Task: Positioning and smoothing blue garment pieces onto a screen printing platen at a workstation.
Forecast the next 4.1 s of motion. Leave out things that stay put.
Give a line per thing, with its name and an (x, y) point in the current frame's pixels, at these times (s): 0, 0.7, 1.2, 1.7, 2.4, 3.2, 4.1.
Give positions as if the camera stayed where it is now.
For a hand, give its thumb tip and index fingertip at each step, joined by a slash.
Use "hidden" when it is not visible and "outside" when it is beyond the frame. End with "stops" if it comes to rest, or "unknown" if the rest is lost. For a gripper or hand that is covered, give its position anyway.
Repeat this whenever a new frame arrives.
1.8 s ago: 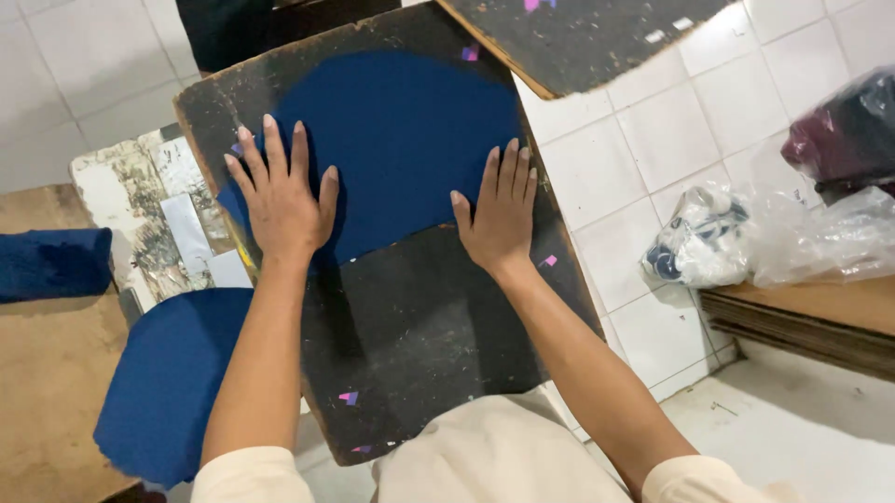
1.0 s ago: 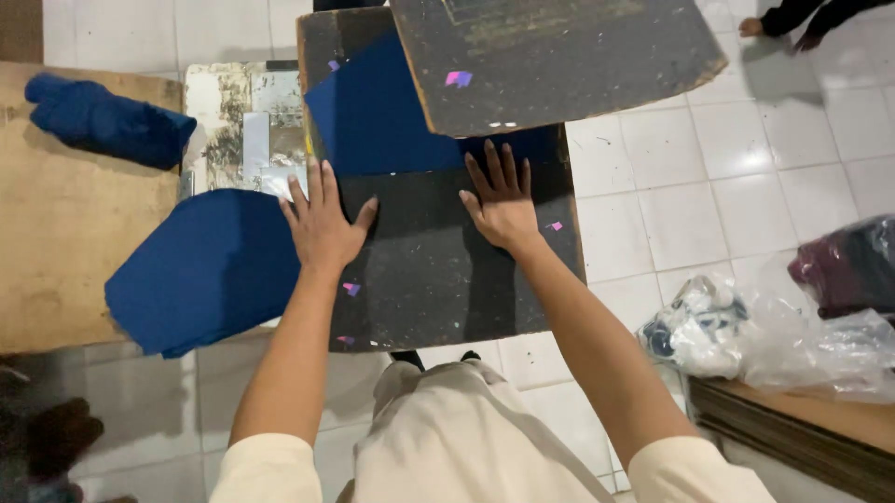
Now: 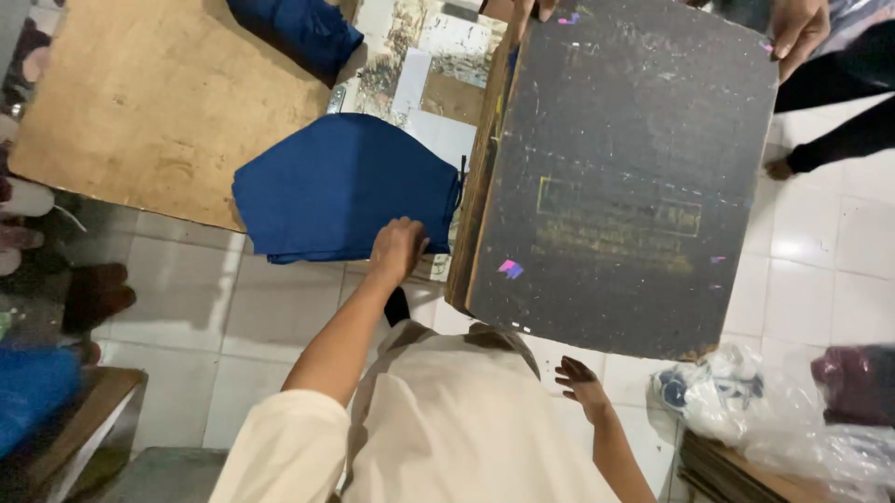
blue fabric sleeve piece: (343, 189) (335, 181) (333, 181) (347, 192) (698, 341) (755, 250) (660, 49)
left hand: (424, 235)/(421, 235) (417, 237)/(412, 231) (414, 236)/(406, 233) (321, 145)/(322, 153) (714, 351)/(704, 344) (556, 223)/(562, 213) (562, 65)/(562, 65)
right hand: (566, 375)/(562, 356) (541, 379)/(540, 380) (538, 392)/(535, 394) (569, 390)/(566, 389) (711, 381)/(706, 282) outside (776, 117)/(756, 126)

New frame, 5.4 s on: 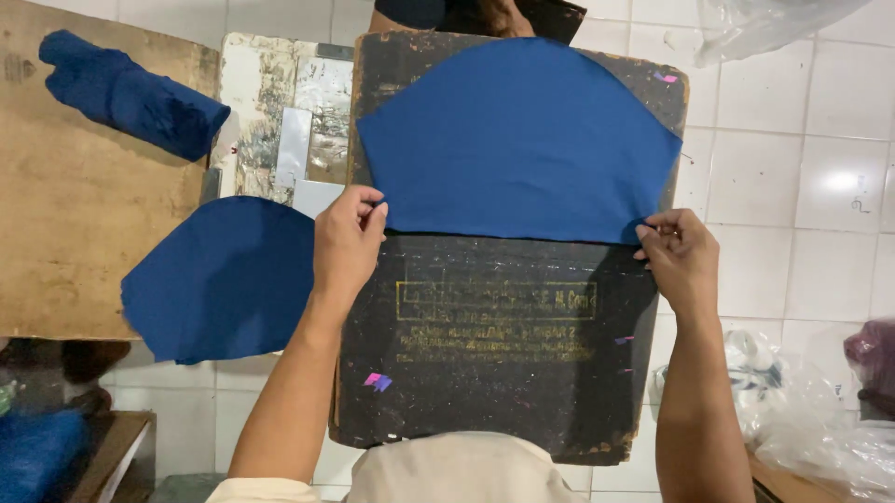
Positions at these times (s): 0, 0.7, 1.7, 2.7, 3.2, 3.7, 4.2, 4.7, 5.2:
blue fabric sleeve piece: (517, 147) (515, 151) (517, 164) (525, 172) stops
left hand: (379, 207)/(379, 197) (382, 221)/(389, 213) (385, 228)/(380, 227) (360, 287)/(342, 258) (515, 302)/(511, 241) (473, 235)/(489, 183) (496, 137)/(496, 87) (475, 168)/(450, 115) (451, 266)/(426, 219)
right hand: (645, 228)/(654, 219) (645, 244)/(647, 235) (638, 260)/(644, 253) (632, 296)/(671, 270) (545, 276)/(583, 230) (574, 194)/(625, 153) (490, 133)/(506, 77) (587, 180)/(649, 152) (554, 278)/(607, 238)

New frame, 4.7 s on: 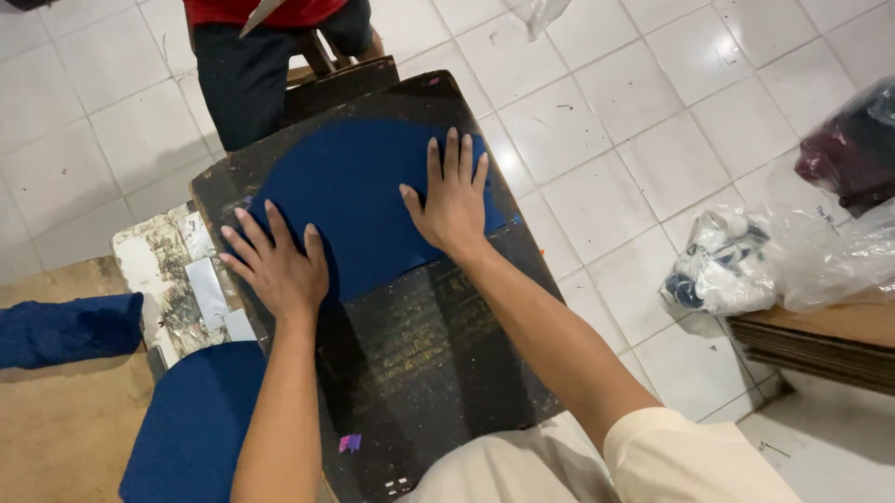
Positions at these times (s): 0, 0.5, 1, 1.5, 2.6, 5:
blue fabric sleeve piece: (193, 426) (193, 426) (193, 426) (193, 426) (208, 441) outside
left hand: (314, 230)/(270, 204) (339, 314)/(294, 290) (280, 487)/(254, 470) outside (314, 427)/(311, 423) outside
right hand: (402, 189)/(433, 142) (425, 274)/(444, 221) (343, 473)/(306, 431) (543, 443)/(545, 440) (537, 420)/(530, 405) (556, 479)/(541, 410)

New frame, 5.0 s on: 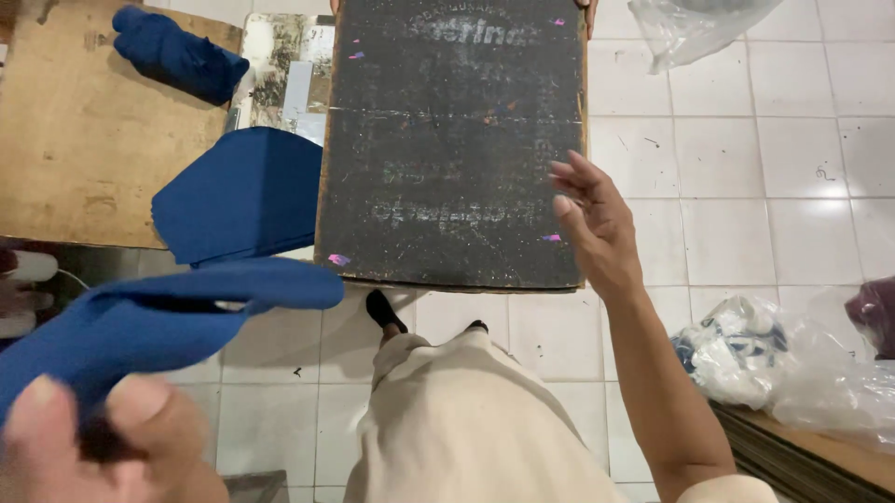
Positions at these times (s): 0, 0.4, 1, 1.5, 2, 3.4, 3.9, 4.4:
blue fabric sleeve piece: (154, 321) (274, 234) (280, 115) outside outside (448, 5) (441, 15) (449, 14)
left hand: (161, 383)/(79, 379) (293, 270)/(244, 218) (179, 73)/(188, 70) outside (338, 30)/(338, 27) (356, 69)/(354, 63) (347, 81)/(348, 83) (347, 82)/(348, 79)
right hand: (558, 207)/(569, 163) (340, 244)/(332, 239) (481, 184)/(482, 188) outside (570, 36)/(568, 32) (557, 94)/(564, 88) (560, 103)/(565, 101) (562, 111)/(566, 105)

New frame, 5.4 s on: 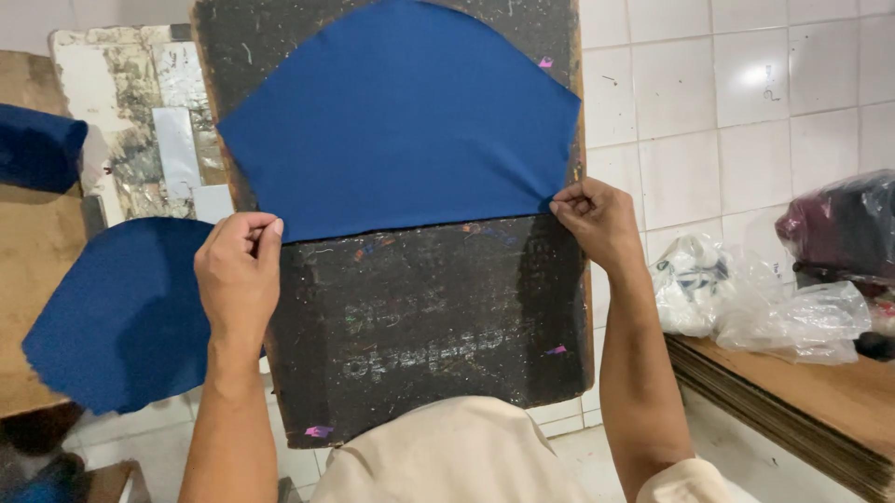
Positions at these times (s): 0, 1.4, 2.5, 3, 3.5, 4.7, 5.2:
left hand: (274, 224)/(271, 223) (420, 264)/(415, 210) (386, 193)/(358, 130) (479, 277)/(493, 224) (461, 331)/(465, 278) (288, 436)/(244, 412) (263, 355)/(254, 345)
right hand: (556, 210)/(555, 200) (442, 236)/(432, 188) (520, 121)/(567, 72) (381, 99)/(380, 32) (506, 244)/(541, 194) (427, 386)/(414, 348) (569, 290)/(577, 293)

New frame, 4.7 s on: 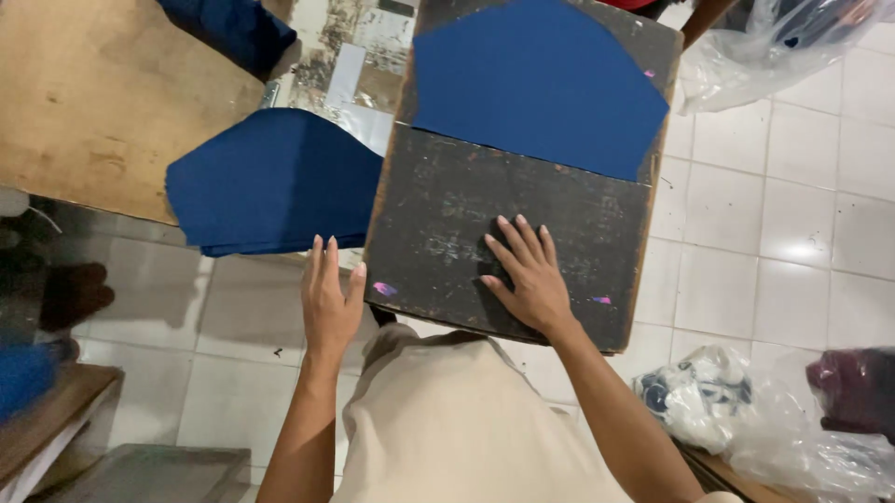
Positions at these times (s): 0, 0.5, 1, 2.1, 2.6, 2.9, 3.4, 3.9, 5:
blue fabric sleeve piece: (273, 182) (273, 182) (264, 170) hidden hidden hidden (367, 405) (442, 381) outside
left hand: (362, 265)/(333, 237) (340, 235)/(336, 225) (350, 220)/(343, 221) unknown
right hand: (482, 279)/(485, 237) (619, 253)/(623, 265) (638, 245)/(632, 277) (630, 231)/(626, 276) (631, 234)/(615, 249) (630, 241)/(620, 254) (555, 396)/(545, 320) (439, 420)/(444, 393) outside

